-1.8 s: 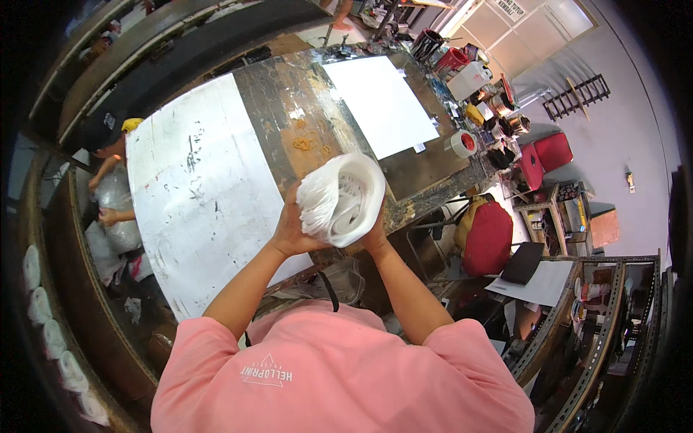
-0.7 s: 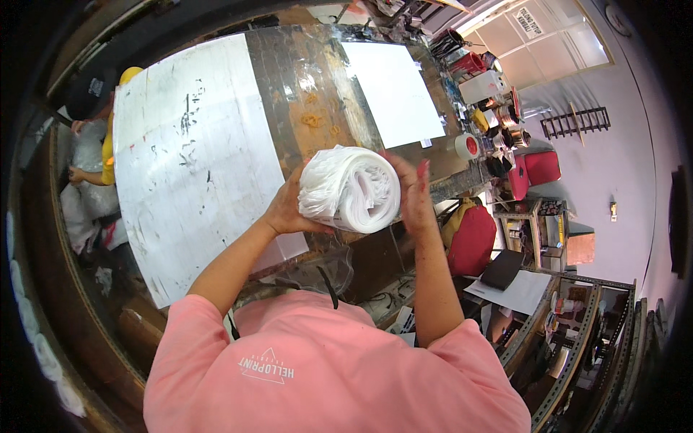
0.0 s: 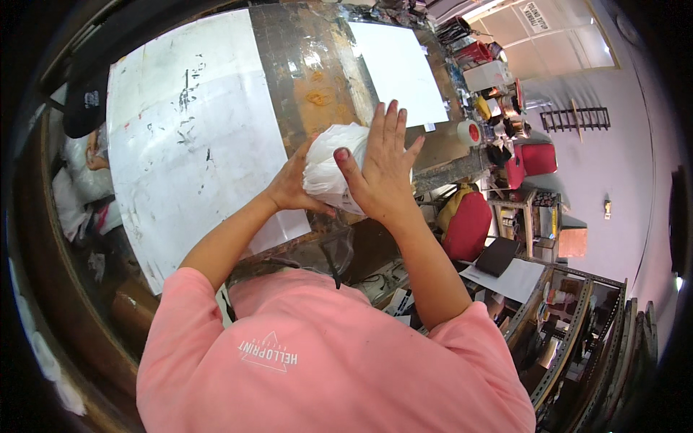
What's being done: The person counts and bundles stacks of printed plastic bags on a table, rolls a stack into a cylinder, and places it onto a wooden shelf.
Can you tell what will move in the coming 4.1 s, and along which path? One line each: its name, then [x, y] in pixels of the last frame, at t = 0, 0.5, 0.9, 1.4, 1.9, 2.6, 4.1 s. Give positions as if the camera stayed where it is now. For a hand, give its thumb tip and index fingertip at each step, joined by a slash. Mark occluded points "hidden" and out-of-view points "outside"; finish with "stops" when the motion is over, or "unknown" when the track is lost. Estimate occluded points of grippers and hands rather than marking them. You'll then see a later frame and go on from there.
roll of red-printed plastic bags: [337, 168] [345, 165] [353, 169] [358, 170] [364, 166] [207, 200] [213, 317]
left hand: [327, 218]/[320, 138] [322, 213]/[319, 129] [335, 193]/[330, 143] [343, 207]/[333, 150] [360, 202]/[338, 151] [189, 208]/[196, 180] [210, 353]/[204, 302]
right hand: [334, 158]/[395, 109] [356, 194]/[411, 130] [374, 175]/[403, 151] [381, 165]/[402, 150] [380, 156]/[399, 148] [251, 184]/[222, 176] [213, 284]/[214, 280]

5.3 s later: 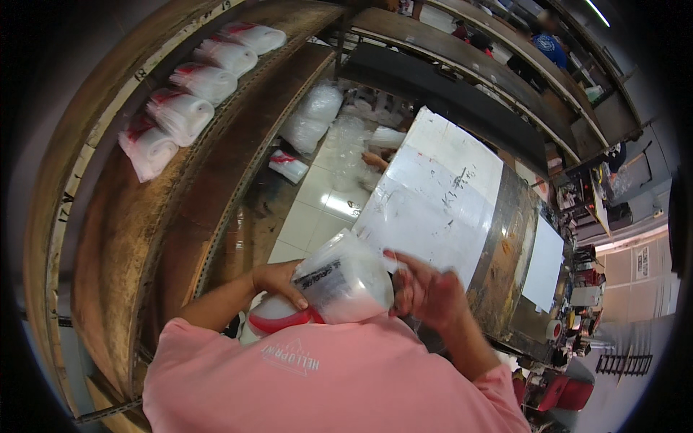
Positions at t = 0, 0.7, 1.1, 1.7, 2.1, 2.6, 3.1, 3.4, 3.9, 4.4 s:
roll of red-printed plastic bags: [325, 287] [310, 295] [311, 295] [276, 256] [314, 234] [387, 242] [386, 233] [378, 225] [352, 198] [311, 148]
left hand: [304, 309]/[329, 274] [329, 295]/[342, 276] [321, 286]/[325, 265] [276, 251]/[290, 252] [313, 232]/[313, 219] [375, 235]/[372, 209] [355, 228]/[350, 205] [358, 225]/[340, 209] [352, 208]/[341, 197] [305, 163]/[310, 163]
right hand: [428, 273]/[385, 257] [351, 302]/[346, 280] [266, 249]/[283, 254] [296, 282]/[301, 279] [356, 229]/[354, 231] [411, 245]/[382, 233] [410, 232]/[378, 225] [392, 218]/[366, 219] [366, 188]/[353, 194] [371, 171]/[367, 180]

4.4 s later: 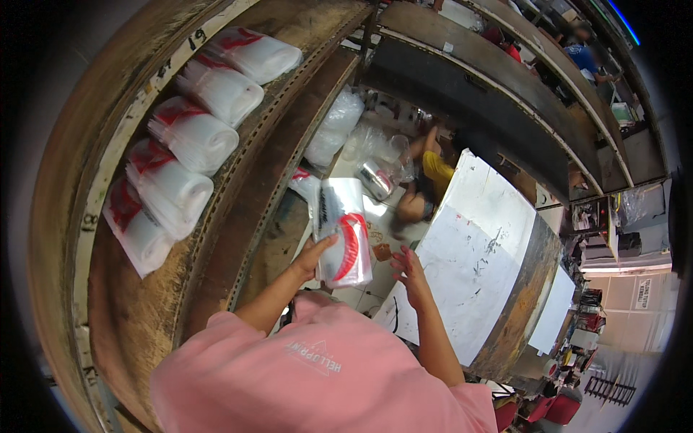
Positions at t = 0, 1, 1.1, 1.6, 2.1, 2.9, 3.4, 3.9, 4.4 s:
roll of red-printed plastic bags: [344, 233] [296, 121] [301, 117] [310, 119] [308, 110] stops
roll of red-printed plastic bags: [137, 227] [137, 227] [137, 227] [137, 227] [137, 227] [151, 212] [142, 224] [144, 274] [285, 288]
left hand: [334, 238]/[339, 231] [282, 113]/[285, 121] [286, 109]/[289, 117] [292, 107]/[284, 118] [323, 243]/[315, 236] [145, 203]/[143, 210] [125, 217]/[134, 214] [125, 287]/[134, 270] [268, 305]/[279, 281]
right hand: [410, 252]/[401, 248] [426, 349]/[429, 347] [422, 354]/[426, 352] [415, 347]/[422, 343] [425, 297]/[427, 292] [389, 295]/[391, 285] [389, 299]/[391, 292] [360, 296]/[359, 285] [310, 309]/[310, 270]

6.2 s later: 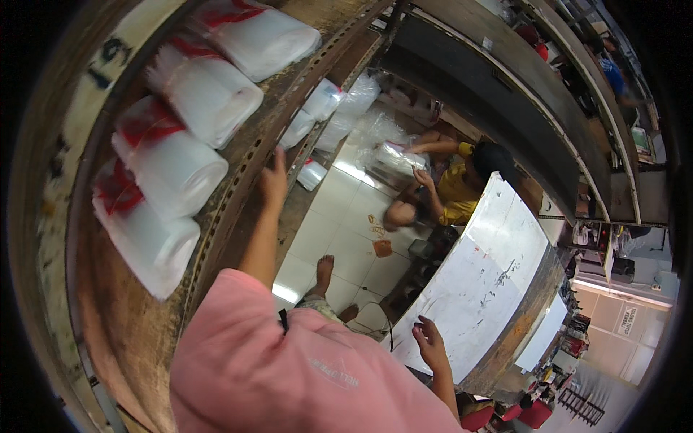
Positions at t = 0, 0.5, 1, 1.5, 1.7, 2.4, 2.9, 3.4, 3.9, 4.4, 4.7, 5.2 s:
roll of red-printed plastic bags: [144, 229] [144, 229] [153, 210] [141, 245] [146, 276] [289, 295] [251, 211] [274, 177] [266, 175] stops
roll of red-printed plastic bags: [168, 159] [168, 159] [168, 159] [168, 159] [168, 159] [168, 159] [168, 159] [168, 159] [168, 159] [182, 132] [170, 139] [214, 285]
left hand: [280, 156]/[261, 154] [95, 233]/[94, 235] [143, 188]/[140, 191] [107, 242]/[116, 216] [111, 277]/[123, 246] [259, 293]/[273, 275] [207, 196]/[217, 192] [221, 156]/[212, 165] [130, 214]/[126, 211] [169, 110]/[153, 127] [152, 120]/[158, 119] [182, 294]/[201, 257]
right hand: [414, 328]/[420, 317] [394, 306]/[398, 289] [411, 322]/[412, 310] [402, 328]/[401, 314] [403, 335]/[402, 320] [408, 350]/[409, 335] [416, 347]/[419, 336] [416, 334]/[422, 323] [405, 328]/[407, 314] [416, 331]/[419, 319] [412, 336]/[415, 321] [415, 350]/[418, 334]

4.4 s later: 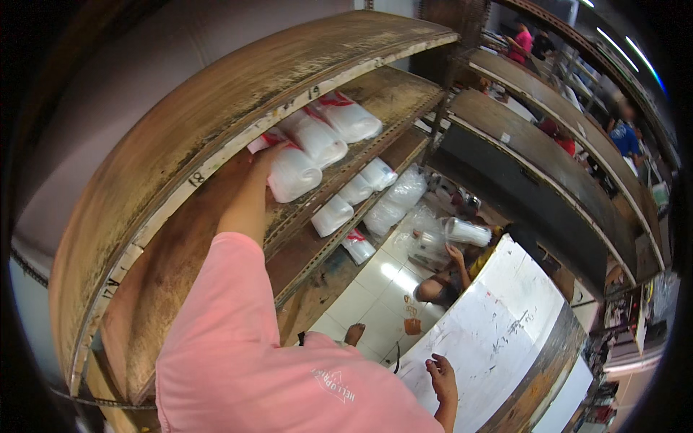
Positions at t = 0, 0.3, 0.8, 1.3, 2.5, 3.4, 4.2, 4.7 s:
roll of red-printed plastic bags: [286, 167] [277, 166] [291, 235] [321, 300] [316, 230] stops
roll of red-printed plastic bags: [315, 137] [315, 137] [315, 137] [315, 137] [315, 137] [316, 144] [318, 184] [345, 319]
left hand: [285, 146]/[266, 154] [273, 146]/[272, 151] [272, 223]/[288, 220] [314, 292]/[321, 289] [317, 245]/[300, 237] [317, 112]/[308, 121] [298, 171]/[312, 172] [338, 311]/[343, 305]
right hand: [428, 362]/[433, 356] [423, 361]/[428, 354] [424, 377]/[430, 369] [427, 382]/[431, 373] [420, 351]/[427, 346] [430, 349]/[435, 347] [440, 354]/[445, 348] [436, 384]/[441, 375]

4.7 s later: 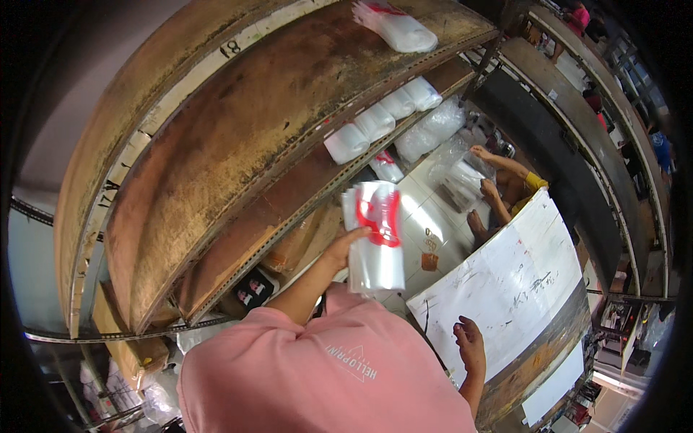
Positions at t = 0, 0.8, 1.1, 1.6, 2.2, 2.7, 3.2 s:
roll of red-printed plastic bags: [375, 238] [324, 178] [327, 174] [330, 162] stops
left hand: [368, 228]/[373, 223] [292, 155]/[290, 158] [302, 146]/[289, 151] [386, 99]/[382, 116] [382, 8]/[378, 22] [393, 7]/[396, 14] [370, 14]/[378, 17]
right hand: [455, 327]/[460, 319] [451, 329]/[458, 323] [440, 320]/[450, 313] [443, 317]/[449, 310] [445, 305]/[451, 304] unknown

